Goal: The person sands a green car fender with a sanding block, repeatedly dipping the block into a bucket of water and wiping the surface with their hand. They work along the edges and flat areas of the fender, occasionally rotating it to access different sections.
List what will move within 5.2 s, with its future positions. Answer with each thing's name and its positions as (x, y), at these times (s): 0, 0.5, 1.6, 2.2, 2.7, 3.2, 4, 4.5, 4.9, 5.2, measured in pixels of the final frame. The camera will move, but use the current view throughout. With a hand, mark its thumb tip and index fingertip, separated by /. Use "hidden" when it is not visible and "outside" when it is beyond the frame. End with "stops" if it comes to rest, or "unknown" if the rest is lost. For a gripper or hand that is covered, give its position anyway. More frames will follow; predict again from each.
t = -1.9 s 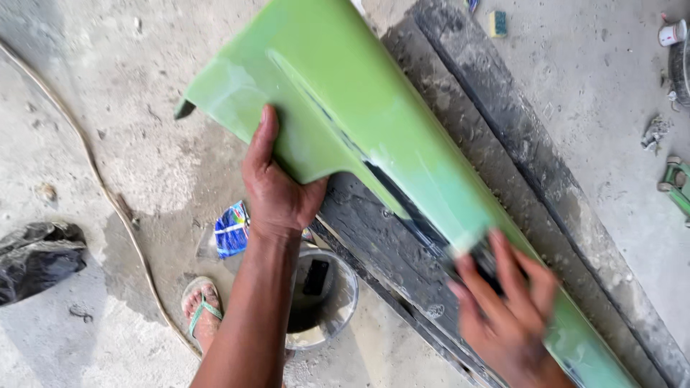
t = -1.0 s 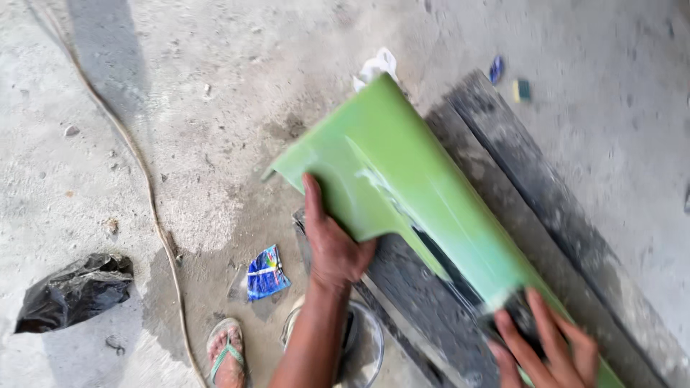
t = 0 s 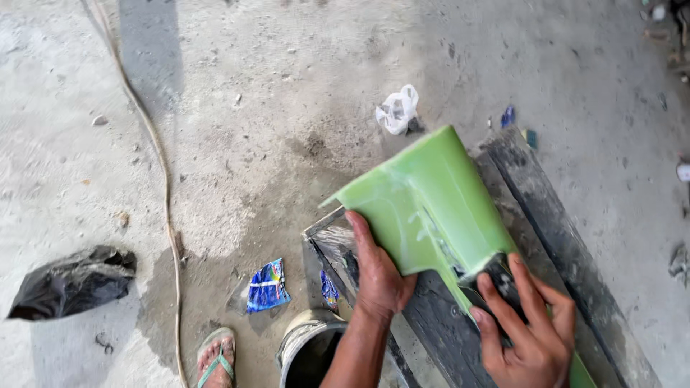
green car fender panel: (469, 248) (490, 268) (501, 258) (496, 258) (458, 256) (458, 258) (495, 263) (490, 271) (475, 278) (475, 278)
sanding block wrapped in black sandpaper: (494, 283) (450, 228) (401, 156) (375, 166) (443, 138) (436, 144) (418, 148) (451, 162) (488, 352) outside
left hand: (350, 224)/(397, 196) (353, 224)/(406, 199) (350, 226)/(396, 191) (347, 224)/(400, 187) (349, 226)/(400, 192) (350, 226)/(402, 191) (343, 218)/(398, 201) (348, 215)/(407, 200) outside/(397, 327) outside
right hand: (478, 310)/(485, 283) (434, 254)/(438, 227) (381, 187)/(388, 154) (356, 203)/(359, 171) (424, 161)/(438, 128) (430, 173)/(428, 136) (413, 176)/(420, 152) (430, 189)/(443, 165) (467, 387)/(528, 355) outside

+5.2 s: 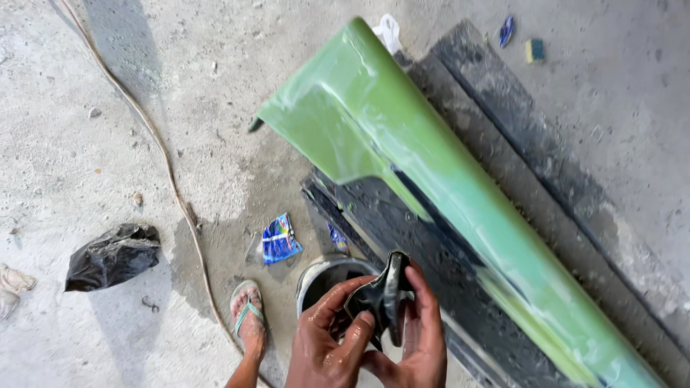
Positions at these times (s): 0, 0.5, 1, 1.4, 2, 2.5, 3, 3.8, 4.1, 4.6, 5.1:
green car fender panel: (442, 183) (442, 183) (442, 183) (442, 183) (442, 183) (442, 183) (442, 183) (439, 155) (422, 138) (441, 152) (430, 139)
sanding block wrapped in black sandpaper: (386, 296) (419, 335) (439, 348) (387, 334) (381, 345) (405, 325) (402, 286) (448, 205) (393, 146) (413, 168) (384, 145)
left hand: (367, 324)/(383, 292) (353, 321)/(352, 294) (375, 344)/(385, 330) (365, 347)/(377, 333) (385, 358)/(389, 342) (387, 337)/(400, 319) (394, 297)/(401, 286) (303, 127)/(328, 112) (303, 126)/(327, 114) (309, 128)/(330, 121) (314, 127)/(331, 119)
right hand: (350, 349)/(408, 275) (439, 355)/(430, 335) (446, 359)/(425, 332) (417, 374)/(409, 324) (368, 372)/(391, 328) (405, 341)/(424, 316) (394, 308)/(431, 267) (433, 232)/(444, 206) (381, 178)/(387, 147) (400, 198)/(407, 174) (372, 173)/(378, 148)

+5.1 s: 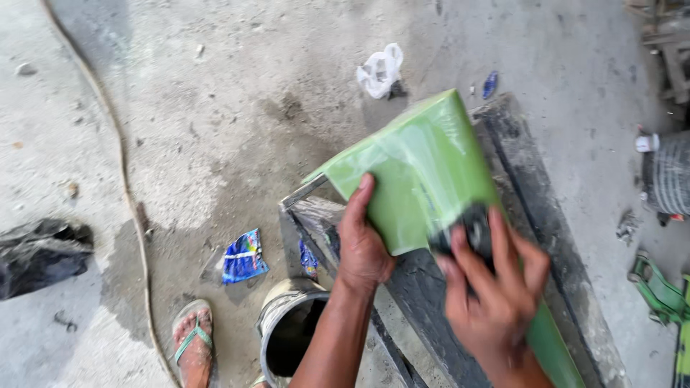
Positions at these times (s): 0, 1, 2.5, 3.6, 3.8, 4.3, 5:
green car fender panel: (453, 199) (486, 232) (433, 217) (425, 204) (454, 216) (435, 228) (446, 224)
sanding block wrapped in black sandpaper: (466, 235) (405, 134) (457, 113) (443, 206) (481, 258) (473, 183) (495, 247)
left hand: (370, 186)/(385, 179) (341, 191)/(397, 157) (327, 176)/(379, 164) (325, 190)/(380, 165) (338, 190)/(385, 168) (331, 195)/(379, 171) (336, 203)/(376, 177)
right hand: (447, 262)/(459, 237) (378, 167)/(393, 129) (424, 149)/(443, 123) (427, 242)/(423, 212) (462, 286)/(470, 265) (451, 212)/(461, 186) (471, 271)/(480, 251)

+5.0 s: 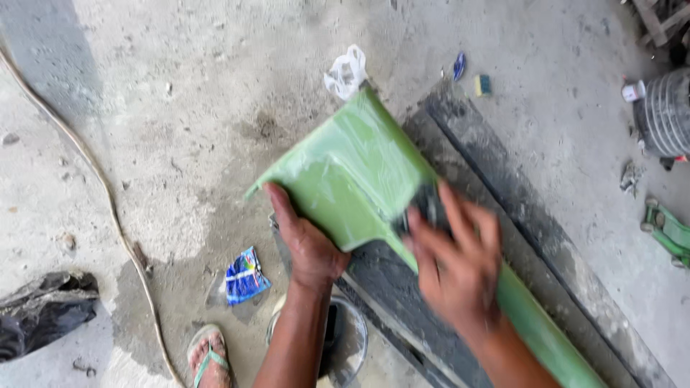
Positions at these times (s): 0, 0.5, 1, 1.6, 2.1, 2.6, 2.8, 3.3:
green car fender panel: (399, 199) (388, 203) (409, 208) (381, 209) (417, 195) (445, 242) stops
sanding block wrapped in black sandpaper: (425, 211) (400, 136) (384, 112) (370, 176) (377, 200) (372, 367) (383, 381) outside
left hand: (271, 198)/(313, 166) (267, 194)/(311, 163) (265, 188)/(312, 158) (268, 195)/(320, 164) (265, 177)/(315, 150) outside/(376, 376) outside/(374, 378) outside/(365, 371)
right hand: (409, 239)/(411, 217) (380, 169)/(390, 143) (367, 143)/(379, 80) (361, 197)/(365, 168) (364, 245)/(371, 213) outside/(378, 364) outside/(394, 365) outside/(389, 369)

